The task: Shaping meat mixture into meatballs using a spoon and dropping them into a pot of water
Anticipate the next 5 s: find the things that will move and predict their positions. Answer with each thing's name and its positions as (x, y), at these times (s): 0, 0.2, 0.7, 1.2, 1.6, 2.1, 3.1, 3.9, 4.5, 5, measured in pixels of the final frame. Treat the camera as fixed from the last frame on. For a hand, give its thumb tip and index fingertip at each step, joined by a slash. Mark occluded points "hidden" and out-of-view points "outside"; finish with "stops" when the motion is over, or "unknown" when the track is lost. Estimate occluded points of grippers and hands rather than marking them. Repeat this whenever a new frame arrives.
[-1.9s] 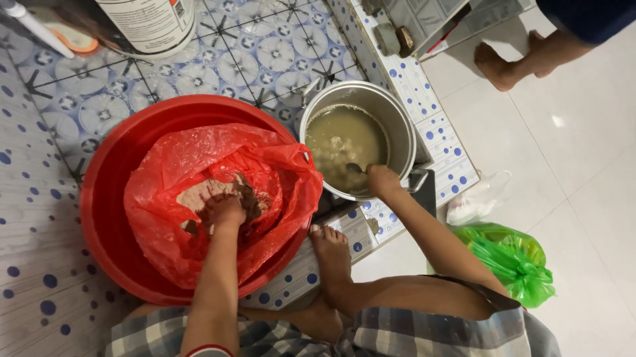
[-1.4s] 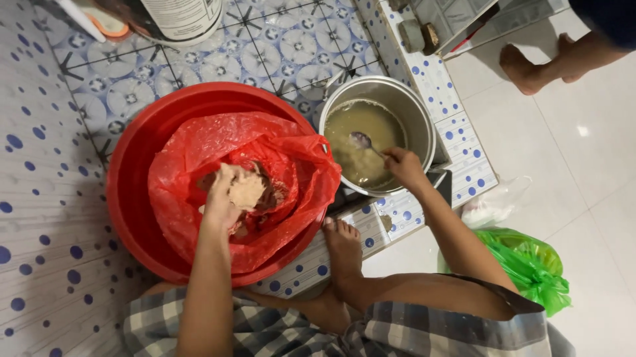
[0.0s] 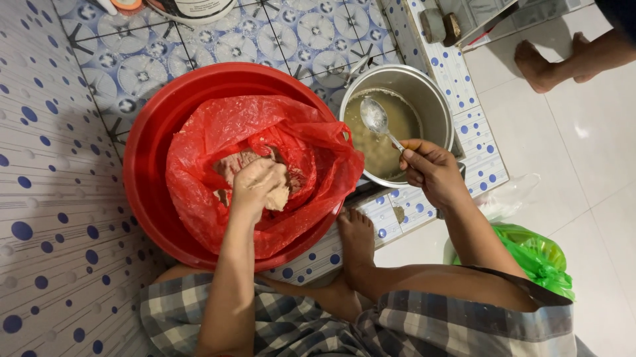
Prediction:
metal spoon: (385, 130) (384, 130) (383, 131) (382, 132) (383, 133) (381, 134) (366, 137) (298, 162) (299, 179) (350, 137)
pale meatball: hidden hidden hidden hidden hidden hidden (259, 180) (270, 178) (280, 179) (335, 125)
left hand: (278, 168)/(274, 159) (292, 175)/(281, 164) (275, 168)/(276, 172) (284, 179)/(272, 177) (262, 163)/(270, 177) (287, 179)/(275, 173) (278, 173)/(269, 185) (296, 180)/(282, 176) (289, 178)/(284, 183) (284, 174)/(280, 179)
right hand: (407, 150)/(399, 142) (406, 151)/(399, 143) (406, 152)/(398, 145) (404, 153)/(397, 145) (404, 153)/(397, 145) (404, 154)/(396, 146) (394, 157)/(385, 149) (335, 182)/(321, 170) (329, 193)/(321, 188) (374, 151)/(372, 153)

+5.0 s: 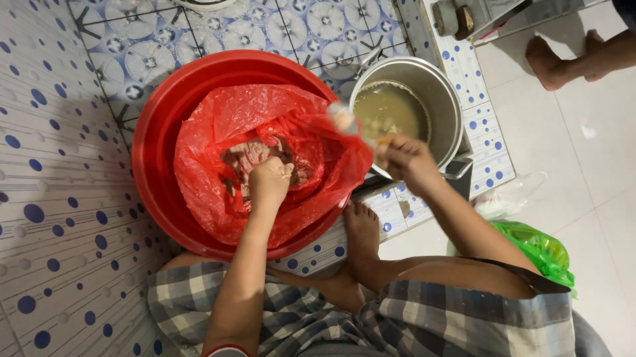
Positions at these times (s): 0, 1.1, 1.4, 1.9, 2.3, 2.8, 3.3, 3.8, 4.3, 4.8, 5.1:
metal spoon: (358, 132) (369, 119) (319, 189) (315, 185) (331, 182) (329, 183) (329, 181) (329, 181) (330, 181) (331, 179) (331, 175)
handful of meat paste: (278, 173) (283, 188) (274, 177) (273, 168) (255, 177) (276, 178) stops
left hand: (290, 168)/(286, 173) (277, 148)/(260, 164) (228, 149)/(254, 150) (290, 160)/(288, 157) (263, 159)/(251, 164) (295, 161)/(288, 156) (294, 166)/(288, 165) (290, 170)/(287, 164) (280, 164)/(279, 164) (287, 165)/(279, 172) (292, 163)/(286, 159)
right hand: (381, 146)/(379, 148) (391, 143)/(388, 131) (340, 195)/(333, 192) (338, 194)/(330, 191) (353, 193)/(346, 191) (351, 194)/(343, 192) (351, 193)/(344, 191) stops

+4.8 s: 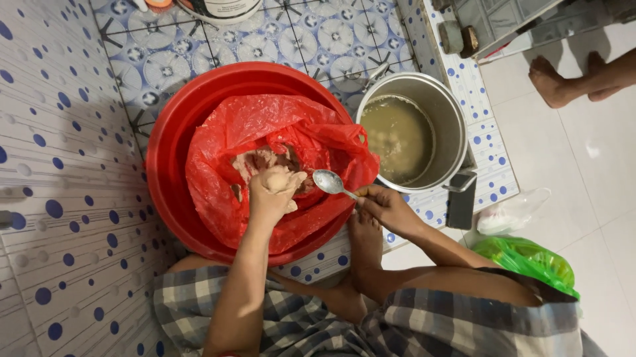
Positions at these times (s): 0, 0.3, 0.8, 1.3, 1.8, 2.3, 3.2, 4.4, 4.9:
metal spoon: (339, 188) (340, 184) (340, 182) (345, 164) (314, 168) (317, 185) (404, 146) (334, 199) (323, 221)
handful of meat paste: (282, 185) (284, 185) (283, 186) (289, 185) (298, 195) (285, 187) (283, 183) (295, 170) (268, 173)
pale meatball: (277, 181) (278, 181) (278, 181) (284, 179) (288, 180) (300, 182) hidden hidden hidden
left hand: (297, 172)/(289, 180) (302, 171)/(296, 167) (302, 175)/(292, 183) (307, 179)/(299, 167) (312, 184)/(307, 186) (299, 184)/(302, 183) (294, 176)/(289, 182) (323, 184)/(316, 179) (287, 166)/(275, 164)
right hand: (362, 202)/(354, 201) (361, 198)/(353, 196) (361, 197)/(353, 195) (361, 183)/(353, 176) (343, 184)/(332, 174) (339, 197)/(331, 193) (410, 158)/(407, 153) (349, 202)/(342, 202) (348, 226)/(339, 226)

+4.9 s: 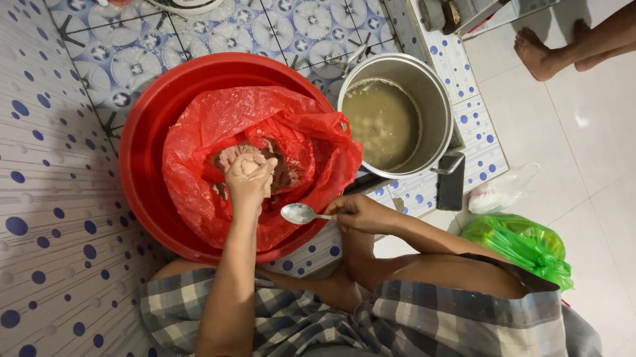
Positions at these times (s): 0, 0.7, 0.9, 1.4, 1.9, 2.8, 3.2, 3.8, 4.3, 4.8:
metal spoon: (311, 215) (319, 194) (320, 194) (327, 178) (326, 180) (326, 179) (326, 179) (326, 179) (322, 157) (308, 154)
handful of meat paste: (251, 170) (259, 171) (260, 173) (258, 173) (259, 178) (256, 176) (257, 175) (253, 171) (271, 175) (282, 175)
pale meatball: hidden hidden hidden hidden (254, 176) (254, 175) (253, 172) (251, 167) (268, 172) (280, 169)
left hand: (270, 161)/(258, 160) (272, 158)/(269, 157) (279, 166)/(269, 160) (257, 156)/(262, 169) (275, 168)/(270, 171) (268, 167)/(264, 175) (273, 162)/(272, 160) (286, 165)/(266, 168) (295, 176)/(284, 166) (303, 172)/(294, 169)
right hand: (336, 218)/(328, 219) (344, 203)/(337, 200) (343, 203)/(337, 200) (349, 192)/(341, 189) (348, 193)/(341, 188) (348, 192)/(341, 187) (348, 192)/(341, 188) (348, 192)/(341, 188) (348, 175)/(338, 164) (336, 172)/(325, 164)

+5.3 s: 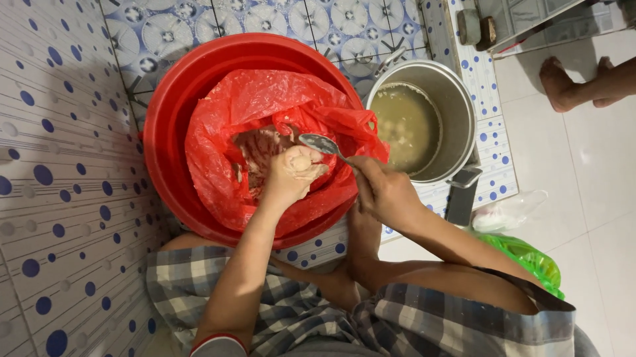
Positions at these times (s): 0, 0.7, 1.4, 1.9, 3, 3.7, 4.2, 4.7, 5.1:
metal spoon: (332, 151) (324, 168) (413, 128) (417, 130) (332, 186) (337, 189) stops
handful of meat paste: (305, 169) (294, 169) (285, 163) (285, 163) (304, 158) (281, 152) (285, 158) stops
pale meatball: (300, 163) (306, 165) (403, 119) hidden hidden hidden hidden hidden hidden
left hand: (326, 168)/(318, 155) (310, 166)/(307, 170) (295, 157)/(290, 165) (297, 158)/(292, 166) (317, 151)/(316, 149) (282, 136)/(292, 151) (302, 155)/(293, 158) (307, 150)/(303, 142) (301, 154)/(289, 166)
right hand: (357, 172)/(351, 161) (346, 184)/(337, 179) (422, 144)/(419, 140) (427, 149)/(423, 141) (353, 195)/(346, 192) (361, 201)/(353, 198) stops

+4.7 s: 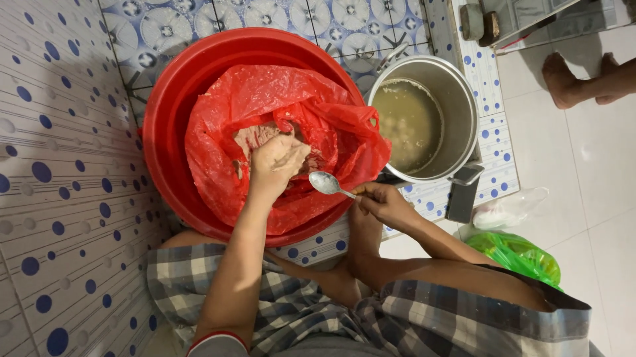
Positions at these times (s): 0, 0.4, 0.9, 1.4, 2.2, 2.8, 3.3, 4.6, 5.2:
metal spoon: (336, 188) (336, 188) (336, 189) (336, 189) (336, 189) (340, 145) (315, 153) (416, 136) (349, 149)
handful of meat paste: (284, 157) (281, 160) (283, 156) (279, 157) (284, 160) (294, 162) (298, 170) (291, 161) (282, 167)
pale meatball: (279, 157) (277, 158) (276, 157) (275, 156) (281, 157) (289, 158) (291, 162) hidden hidden
left hand: (306, 149)/(302, 141) (300, 154)/(288, 165) (309, 150)/(301, 138) (307, 152)/(291, 159) (307, 152)/(291, 167) (319, 164)/(310, 148) (312, 160)/(308, 169) (302, 160)/(293, 165) (284, 153)/(274, 137)
right hand: (360, 200)/(352, 197) (360, 201)/(352, 199) (360, 201)/(352, 198) (361, 201)/(352, 198) (361, 201)/(352, 199) (363, 165)/(355, 154) (347, 174)/(335, 163) (423, 151)/(419, 146) (368, 166)/(362, 158)

